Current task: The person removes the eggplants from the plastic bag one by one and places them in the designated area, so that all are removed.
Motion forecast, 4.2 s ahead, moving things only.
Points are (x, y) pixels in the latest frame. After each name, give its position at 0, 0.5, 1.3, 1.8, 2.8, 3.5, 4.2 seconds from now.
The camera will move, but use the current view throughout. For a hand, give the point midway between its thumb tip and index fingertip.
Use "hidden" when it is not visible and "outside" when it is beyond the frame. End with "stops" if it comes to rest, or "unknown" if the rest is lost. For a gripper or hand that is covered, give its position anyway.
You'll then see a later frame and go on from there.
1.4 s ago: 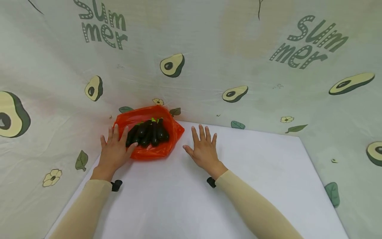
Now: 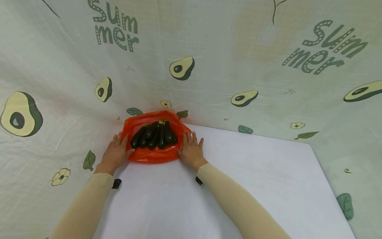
red plastic bag: (155, 137) (170, 140) (193, 146) (203, 151) (209, 158) stops
left hand: (128, 144) (142, 146) (164, 151) (172, 155) (181, 151) (178, 152) unknown
right hand: (181, 142) (198, 144) (222, 155) (233, 163) (240, 173) (243, 172) (241, 165)

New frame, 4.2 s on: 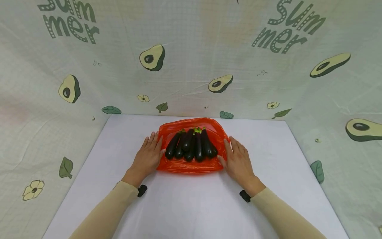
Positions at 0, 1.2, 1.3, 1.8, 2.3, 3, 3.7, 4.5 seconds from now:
dark purple eggplant: (207, 144) (207, 144) (207, 144) (206, 143) (201, 140) (206, 137) (215, 133) (224, 131)
right hand: (224, 149) (208, 135) (207, 135) (206, 136) (202, 136) (207, 134) (220, 128) (229, 125)

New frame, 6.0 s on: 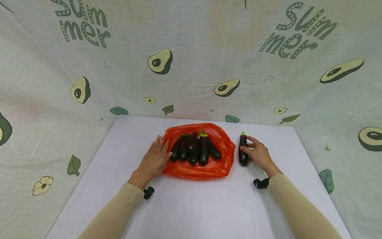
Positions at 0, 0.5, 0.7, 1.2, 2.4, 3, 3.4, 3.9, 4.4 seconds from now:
right hand: (246, 143) (245, 144) (245, 145) (246, 145) (245, 140) (234, 133) (220, 136) (210, 138) (212, 140)

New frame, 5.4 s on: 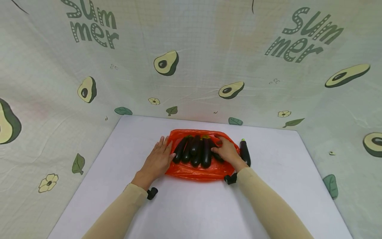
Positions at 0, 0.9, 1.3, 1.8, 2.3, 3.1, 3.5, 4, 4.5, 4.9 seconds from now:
dark purple eggplant: (215, 152) (215, 149) (216, 147) (218, 147) (221, 145) (231, 142) (240, 141) (250, 141) (258, 146) (257, 149)
right hand: (216, 143) (216, 144) (217, 142) (221, 141) (224, 140) (236, 136) (245, 135) (255, 135) (263, 139) (262, 143)

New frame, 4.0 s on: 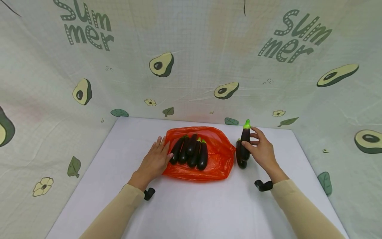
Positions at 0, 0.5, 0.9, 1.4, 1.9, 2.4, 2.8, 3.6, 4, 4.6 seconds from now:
dark purple eggplant: (245, 141) (254, 145) (252, 149) (252, 152) stops
right hand: (251, 135) (258, 138) (257, 143) (255, 146) (255, 147) (254, 147) (254, 147) (250, 140) (238, 137) (213, 142)

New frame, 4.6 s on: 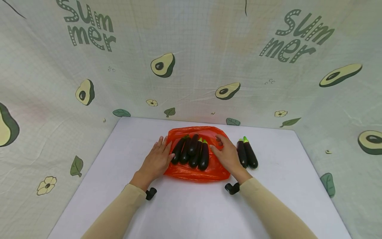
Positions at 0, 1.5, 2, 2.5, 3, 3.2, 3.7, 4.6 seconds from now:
dark purple eggplant: (204, 155) (209, 155) (204, 156) (204, 156) (205, 151) (207, 151) (209, 150) (213, 149)
right hand: (215, 142) (216, 149) (207, 149) (205, 148) (208, 146) (208, 146) (212, 146) (216, 143)

